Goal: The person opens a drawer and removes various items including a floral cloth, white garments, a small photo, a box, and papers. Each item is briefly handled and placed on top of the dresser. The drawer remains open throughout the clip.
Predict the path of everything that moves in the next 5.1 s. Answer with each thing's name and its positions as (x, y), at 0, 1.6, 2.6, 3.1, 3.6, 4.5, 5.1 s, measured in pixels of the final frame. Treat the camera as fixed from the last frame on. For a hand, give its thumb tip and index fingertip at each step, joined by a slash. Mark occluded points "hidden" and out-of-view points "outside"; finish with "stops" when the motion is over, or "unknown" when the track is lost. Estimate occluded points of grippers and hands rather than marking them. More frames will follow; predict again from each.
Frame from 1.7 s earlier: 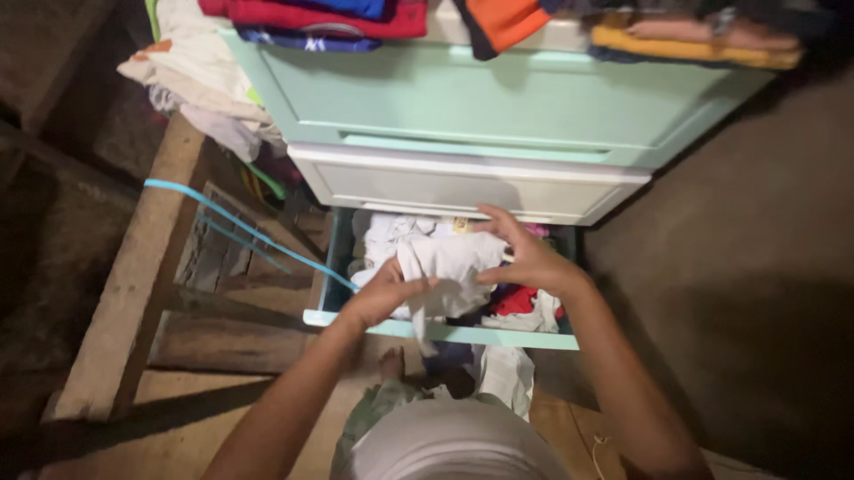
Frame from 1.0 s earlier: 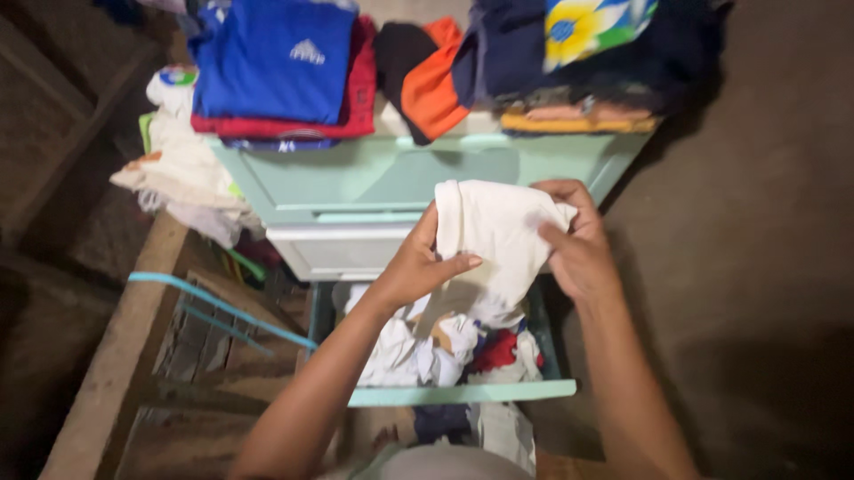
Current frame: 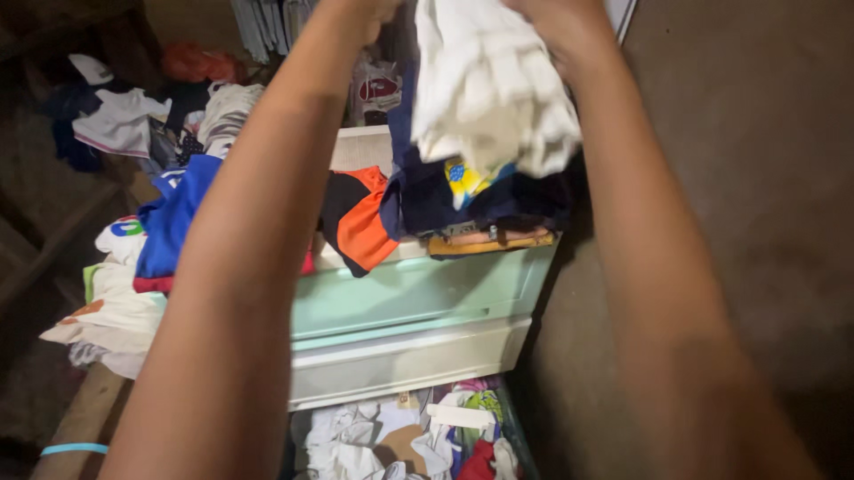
white shirt: (342, 451) (342, 451) (356, 447) (388, 403) (443, 361) (423, 375) (420, 391)

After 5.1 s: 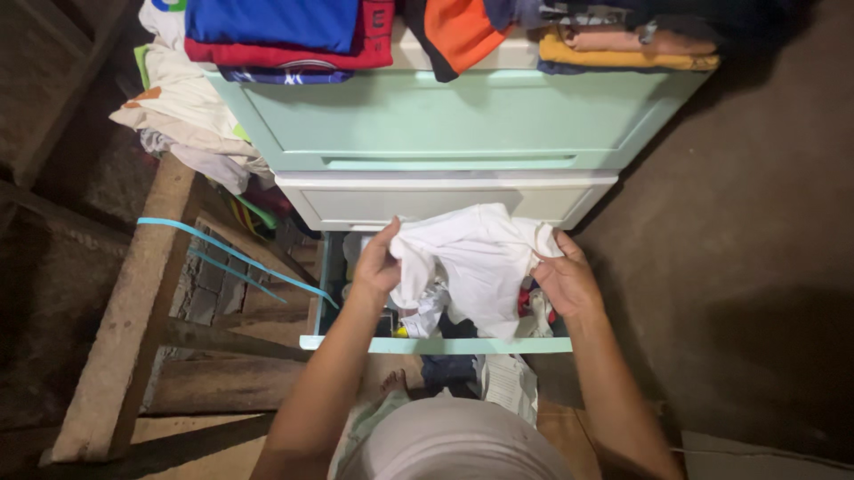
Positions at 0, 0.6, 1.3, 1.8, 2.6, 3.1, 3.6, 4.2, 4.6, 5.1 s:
white shirt: (474, 260) (417, 262) (403, 275) (388, 261) (422, 233) (412, 232) (397, 265) (317, 262) (180, 193) (175, 199)
left hand: (394, 222)/(410, 221) (354, 207)/(351, 200) (357, 231)/(366, 220) (340, 222)/(350, 217) (325, 205)/(314, 184) (298, 176)/(287, 177) (343, 244)/(385, 239) (290, 240)/(295, 239) (100, 156)/(105, 142) (158, 210)/(109, 193)
right hand: (537, 246)/(533, 225) (495, 290)/(489, 264) (466, 288)/(468, 275) (433, 279)/(443, 234) (520, 199)/(528, 188) (497, 201)/(512, 189) (389, 326)/(368, 314) (390, 346)/(387, 332) (389, 320)/(389, 311) (404, 307)/(403, 304)

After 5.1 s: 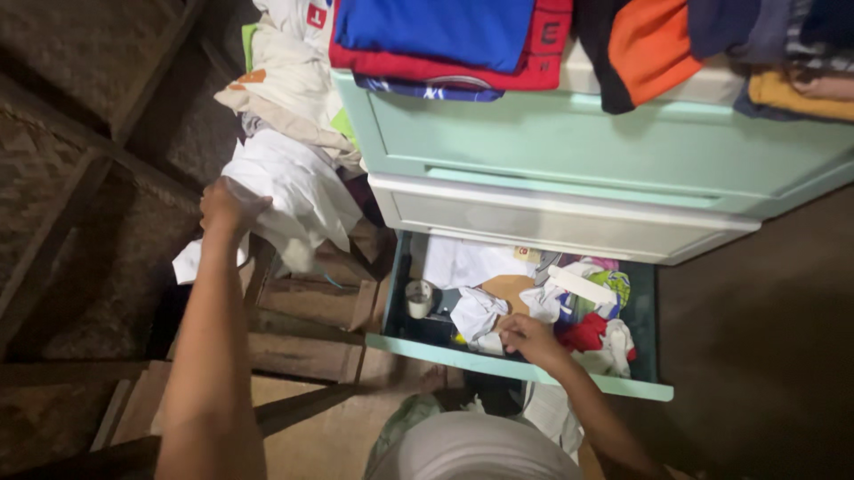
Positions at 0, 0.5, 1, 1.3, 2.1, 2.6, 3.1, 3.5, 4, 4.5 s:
white shirt: (283, 193) (288, 227) stops
roll of tape: (420, 297) (420, 297) (420, 297) (420, 297) (465, 299) (441, 260) (243, 147) (258, 155) (245, 181) (245, 181)
crumpled white paper: (478, 313) (478, 313) (478, 313) (478, 313) (478, 313) (478, 313) (478, 313) (478, 313) (478, 313) (505, 329)
left hand: (268, 205)/(222, 182) (408, 275)/(409, 255) (489, 339)/(483, 323) (497, 346)/(493, 329) (466, 318)/(460, 317) (434, 298)/(434, 273) (247, 198)/(258, 170) (293, 215)/(275, 172) (458, 340)/(460, 312) (504, 331)/(488, 305)
right hand: (503, 336)/(501, 332) (550, 339)/(546, 337) (582, 367)/(579, 363) (587, 374)/(586, 370) (583, 370)/(582, 366) (546, 351)/(544, 353) (524, 350)/(522, 351) (537, 365)/(538, 369) (542, 375)/(544, 372) (538, 365)/(539, 354)

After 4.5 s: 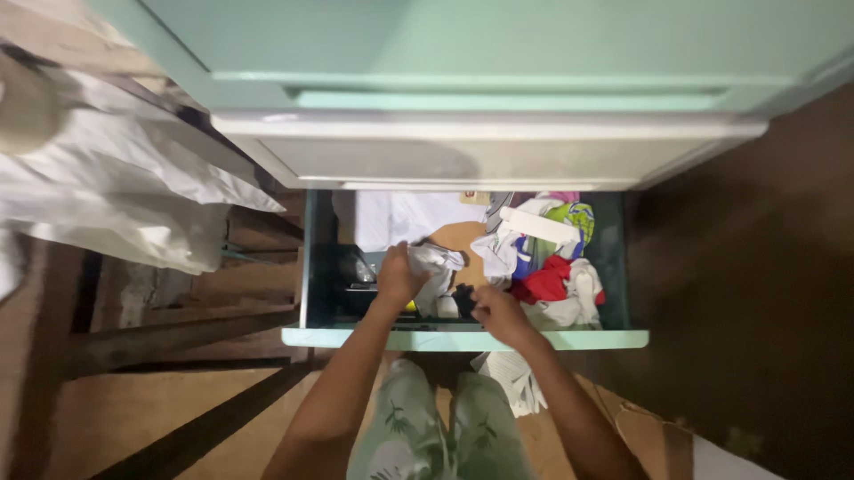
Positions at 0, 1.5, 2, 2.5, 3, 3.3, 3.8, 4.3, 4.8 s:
crumpled white paper: (434, 269) (460, 230) (598, 383) hidden hidden hidden hidden hidden hidden
small photo: hidden (531, 228) (531, 228) (531, 228) (525, 222) (498, 238) (471, 238) stops
left hand: (429, 274)/(406, 244) (428, 243)/(430, 235) (435, 236)/(431, 221) (441, 237)/(438, 223) (443, 233)/(441, 218) (457, 228)/(459, 219) (457, 230)/(460, 227) stops
right hand: (474, 311)/(474, 297) (515, 255)/(509, 245) (631, 388)/(639, 377) (555, 279)/(562, 266) (528, 217)/(527, 211) (515, 227)/(520, 219) (487, 245)/(488, 234) stops

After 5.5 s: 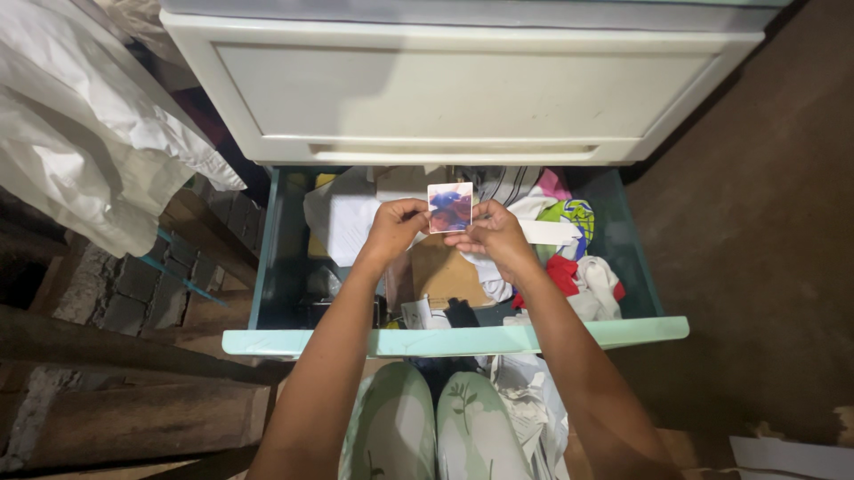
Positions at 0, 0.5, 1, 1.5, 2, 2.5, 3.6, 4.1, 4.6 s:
small photo: (450, 208) (449, 207) (449, 207) (449, 207) (544, 258) hidden hidden hidden hidden
white paper strip: (546, 232) (546, 232) (546, 232) (546, 232) (546, 232) (546, 232) (593, 262) (548, 472) hidden
left hand: (430, 215)/(436, 213) (429, 215)/(434, 212) (428, 216)/(433, 213) (427, 216)/(433, 214) (426, 221)/(432, 216) (430, 227)/(434, 221) (427, 234)/(425, 226) (429, 247)/(427, 241) (418, 254)/(420, 244)
right hand: (468, 227)/(469, 218) (469, 227)/(470, 216) (468, 228)/(469, 216) (469, 229)/(469, 217) (579, 255)/(569, 245) (607, 288)/(613, 287) (615, 282)/(612, 262) (588, 327)/(577, 324) (465, 312)/(456, 296)

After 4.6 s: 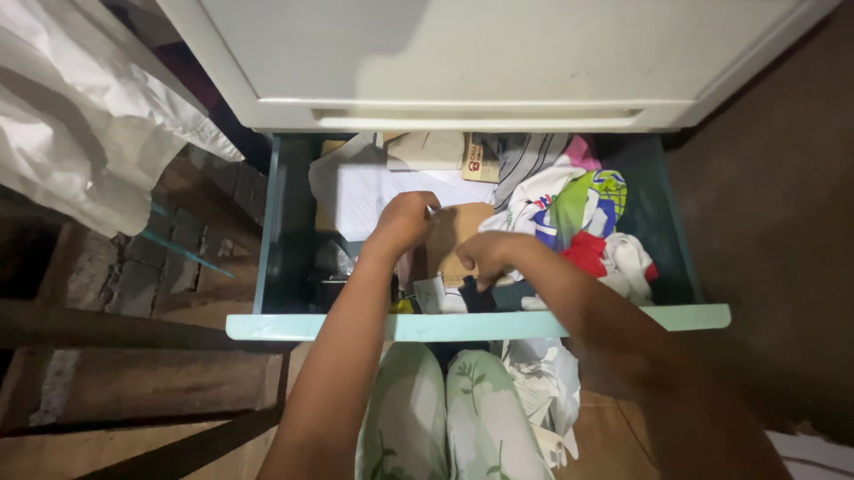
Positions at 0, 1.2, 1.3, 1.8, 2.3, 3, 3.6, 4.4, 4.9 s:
small black plastic piece: (474, 292) (472, 231) (466, 232) (462, 236) (478, 200) (487, 193) (480, 220) hidden hidden
small black printed box: (348, 294) (348, 294) (348, 294) (348, 294) (348, 294) (432, 200) (428, 183) (444, 189) (455, 190)
left hand: (434, 222)/(436, 210) (444, 204)/(449, 194) (433, 200)/(435, 189) (410, 188)/(408, 179) (352, 291)/(356, 274) (404, 185)/(413, 185) (402, 181)/(377, 160) (421, 171)/(412, 151) (404, 165)/(416, 159)
right hand: (482, 283)/(473, 267) (470, 210)/(474, 202) (466, 216)/(468, 203) (461, 251)/(471, 226) (464, 217)/(484, 195) (469, 209)/(489, 178) (471, 230)/(474, 202) (480, 174)/(444, 202) (494, 166)/(458, 191)

